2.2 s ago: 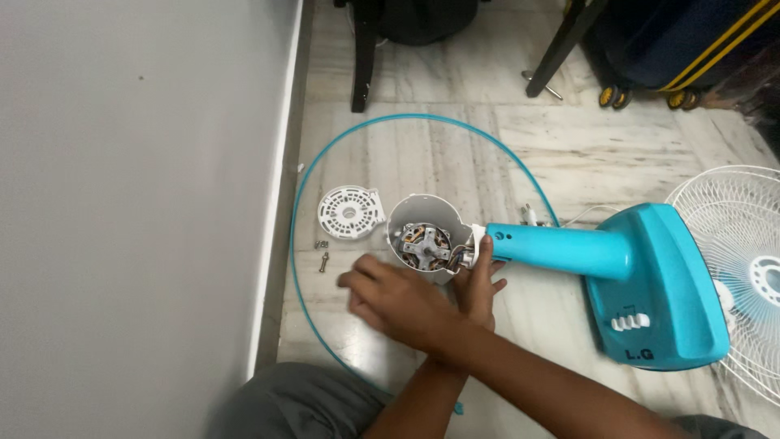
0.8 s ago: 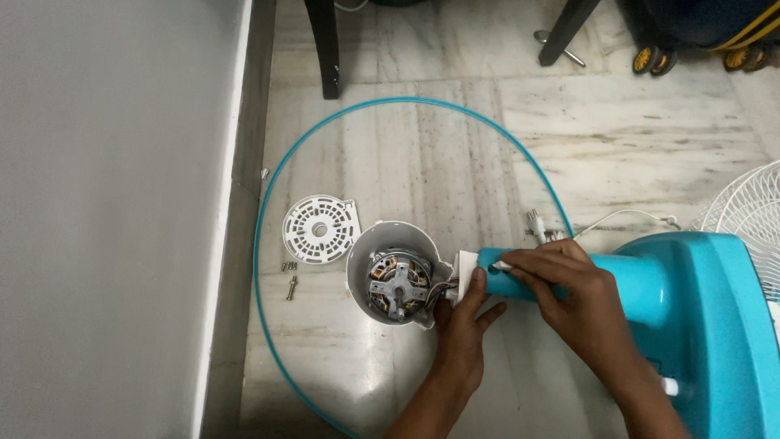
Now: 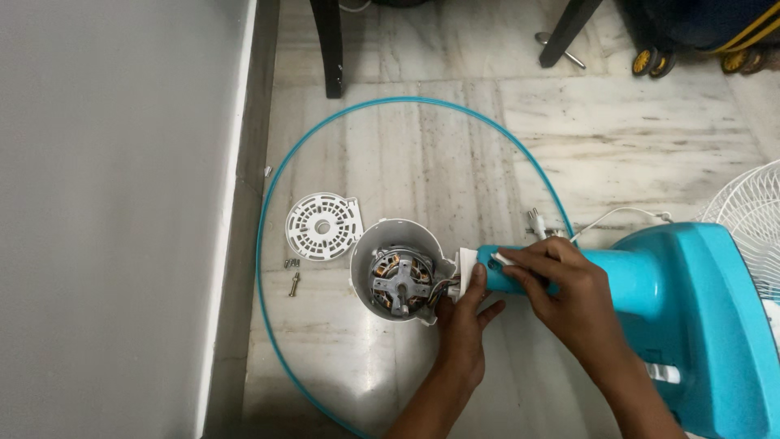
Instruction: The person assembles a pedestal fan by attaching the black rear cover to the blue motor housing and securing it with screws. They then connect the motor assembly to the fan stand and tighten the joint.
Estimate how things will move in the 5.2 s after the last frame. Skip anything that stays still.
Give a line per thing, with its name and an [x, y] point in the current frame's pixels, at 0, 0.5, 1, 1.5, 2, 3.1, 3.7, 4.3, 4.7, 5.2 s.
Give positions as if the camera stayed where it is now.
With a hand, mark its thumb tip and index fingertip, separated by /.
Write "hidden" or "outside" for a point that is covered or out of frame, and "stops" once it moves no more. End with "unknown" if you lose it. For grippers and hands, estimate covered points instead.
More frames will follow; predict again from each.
right hand: [512, 274]/[503, 251] [515, 276]/[498, 259] [532, 279]/[509, 237] [517, 280]/[510, 224] [519, 289]/[486, 255] [506, 283]/[508, 244] [504, 275]/[504, 244] [509, 277]/[506, 240] [523, 288]/[498, 238] [490, 270]/[501, 230]

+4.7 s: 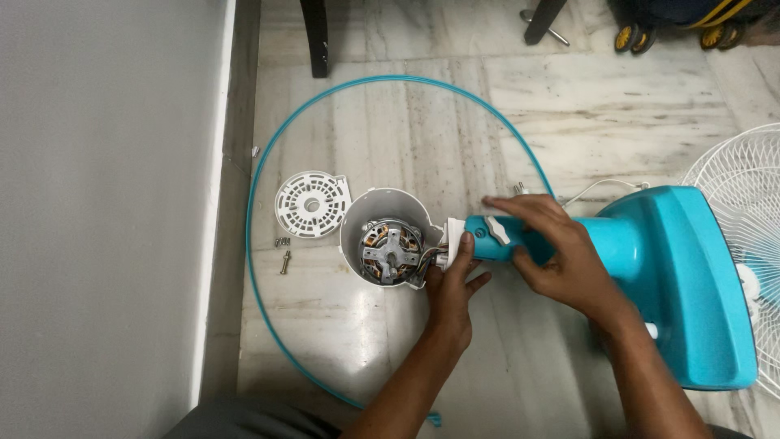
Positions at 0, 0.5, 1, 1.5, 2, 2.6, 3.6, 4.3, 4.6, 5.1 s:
right hand: [512, 253]/[487, 203] [480, 238]/[490, 199] [498, 244]/[498, 189] [486, 250]/[496, 193] [486, 233]/[494, 202] [497, 245]/[500, 193] [493, 249]/[500, 197] [512, 253]/[510, 201] [491, 251]/[497, 212] [506, 249]/[489, 214]

